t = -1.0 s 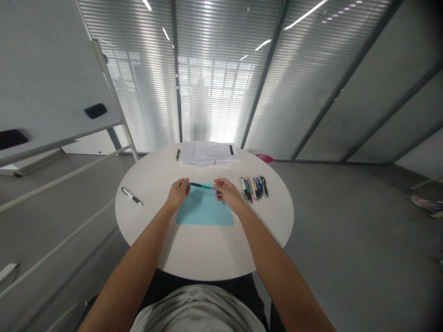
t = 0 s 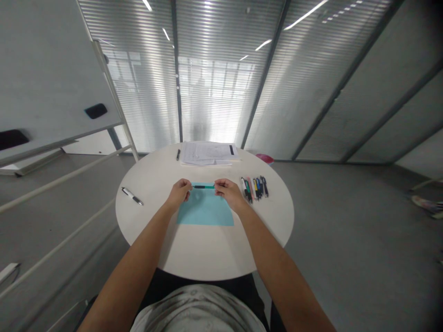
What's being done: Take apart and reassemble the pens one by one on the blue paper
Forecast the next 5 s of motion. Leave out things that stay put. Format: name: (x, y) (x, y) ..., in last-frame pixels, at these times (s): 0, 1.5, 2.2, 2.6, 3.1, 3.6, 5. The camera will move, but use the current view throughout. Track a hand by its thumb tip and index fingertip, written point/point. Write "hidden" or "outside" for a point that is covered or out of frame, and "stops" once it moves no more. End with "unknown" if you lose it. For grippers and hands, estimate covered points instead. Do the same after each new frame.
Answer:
green pen barrel with black grip: (207, 187) (219, 181) (213, 188) stops
thin pen ink refill: hidden (196, 183) (198, 183) (198, 184) (202, 188) (208, 185) (203, 193)
left hand: (193, 187)/(189, 186) (189, 184)/(190, 186) (190, 185)/(192, 186) (191, 185)/(192, 188) (194, 188)/(195, 189) (195, 193)/(197, 193) (185, 191)/(189, 189)
right hand: (215, 186)/(216, 183) (226, 177)/(230, 176) (217, 188)/(218, 186) (220, 193)/(214, 189) (214, 190)/(212, 188) (217, 187)/(215, 187) (220, 193)/(219, 191)

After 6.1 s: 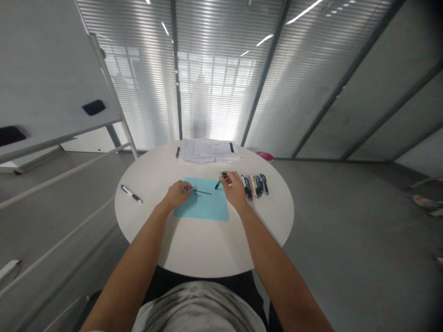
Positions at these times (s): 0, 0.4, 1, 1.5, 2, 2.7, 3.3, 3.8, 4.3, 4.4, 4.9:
green pen barrel with black grip: (220, 181) (215, 183) (211, 188) (211, 190) (211, 189) (219, 178) (213, 188) (213, 189) (214, 186) (217, 184) (212, 185)
thin pen ink refill: (203, 192) (203, 192) (203, 192) (203, 192) (203, 192) (203, 192) (203, 192) (207, 189) (208, 183) (210, 178) (201, 179)
left hand: (189, 191)/(192, 189) (181, 188)/(183, 188) (180, 190)/(183, 188) (182, 190)/(184, 189) (182, 190)/(184, 188) (187, 185)/(190, 184) (184, 183)/(186, 182) (184, 183)/(187, 183) (184, 183)/(187, 182) (186, 182)/(188, 182) (202, 185)/(203, 185)
right hand: (222, 177)/(221, 174) (220, 182)/(221, 181) (221, 187)/(219, 185) (219, 188)/(217, 186) (213, 192)/(216, 191) (221, 184)/(220, 180) (213, 191)/(215, 192) (214, 192)/(217, 192) (215, 189)/(218, 190) (216, 186)/(218, 187) (209, 186)/(209, 186)

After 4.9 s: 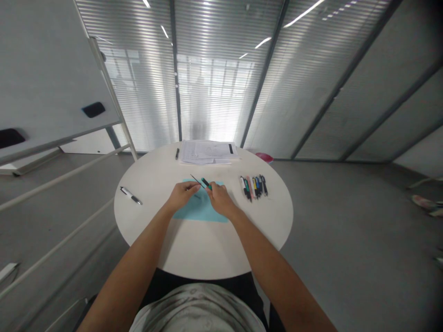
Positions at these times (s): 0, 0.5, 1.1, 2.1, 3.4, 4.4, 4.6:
thin pen ink refill: (199, 182) (186, 176) (186, 176) (192, 180) hidden hidden hidden
small pen spring: (197, 197) (197, 197) (197, 197) (197, 197) (197, 197) (196, 194) (194, 188)
left hand: (200, 187)/(201, 187) (194, 180)/(193, 182) (192, 177)/(189, 180) (199, 183)/(199, 186) (195, 198)/(198, 194) (196, 193)/(197, 194) (196, 188)/(197, 189)

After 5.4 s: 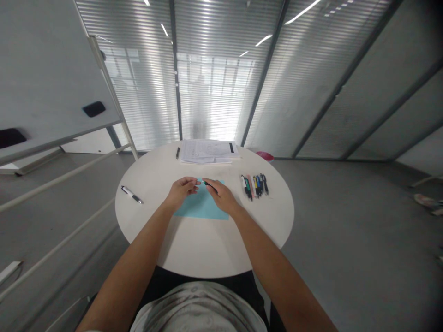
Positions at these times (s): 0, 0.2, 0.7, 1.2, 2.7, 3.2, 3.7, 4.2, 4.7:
silver pen tip cone: hidden hidden hidden hidden hidden (190, 193) (190, 193) (189, 191) (193, 184)
left hand: (196, 182)/(196, 181) (197, 183)/(197, 182) (198, 184)/(198, 183) (198, 184)/(198, 184) (200, 187)/(200, 183) (192, 181)/(194, 180) (187, 187)/(189, 184) (191, 193)/(190, 190) (196, 186)/(195, 184)

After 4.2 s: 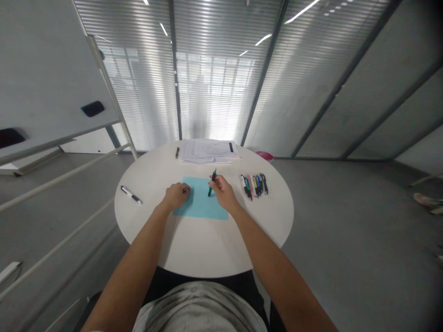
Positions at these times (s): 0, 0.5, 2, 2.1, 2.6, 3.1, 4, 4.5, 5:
silver pen tip cone: (189, 191) (193, 184) (196, 181) (196, 182) (198, 185) (198, 185) (199, 188) stops
left hand: (191, 193)/(190, 191) (196, 186)/(195, 185) (198, 185)/(197, 182) (199, 185)/(197, 183) (199, 188)/(198, 185) (199, 188)/(197, 186) (199, 190)/(200, 188) stops
right hand: (211, 182)/(210, 178) (213, 182)/(211, 176) (211, 187)/(205, 182) (210, 188)/(205, 182) (207, 189)/(206, 184) (207, 189)/(205, 186) (206, 192)/(206, 188) (206, 193)/(205, 192) (207, 193)/(205, 194)

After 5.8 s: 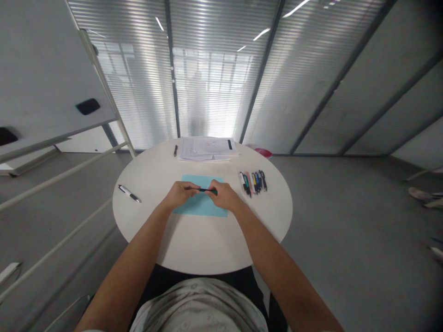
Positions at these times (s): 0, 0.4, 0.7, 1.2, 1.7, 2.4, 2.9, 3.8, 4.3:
green pen barrel with black grip: (209, 191) (210, 191) (208, 191) (210, 190) (207, 189) (208, 188) (207, 187) (205, 183) (205, 182)
silver pen tip cone: (198, 189) (198, 189) (196, 189) (198, 189) (195, 187) (195, 186) (193, 185) (191, 181) (192, 181)
left hand: (199, 191)/(200, 189) (199, 190)/(199, 189) (198, 191)/(198, 189) (199, 192)/(199, 190) (197, 190)/(197, 188) (196, 189)/(196, 186) (196, 187)/(195, 185) stops
right hand: (207, 192)/(208, 191) (209, 194)/(208, 191) (208, 192)/(205, 189) (208, 193)/(204, 182) (208, 191)/(205, 187) (207, 191)/(207, 190) (210, 188)/(210, 190) (212, 183)/(214, 189) (214, 180)/(217, 187)

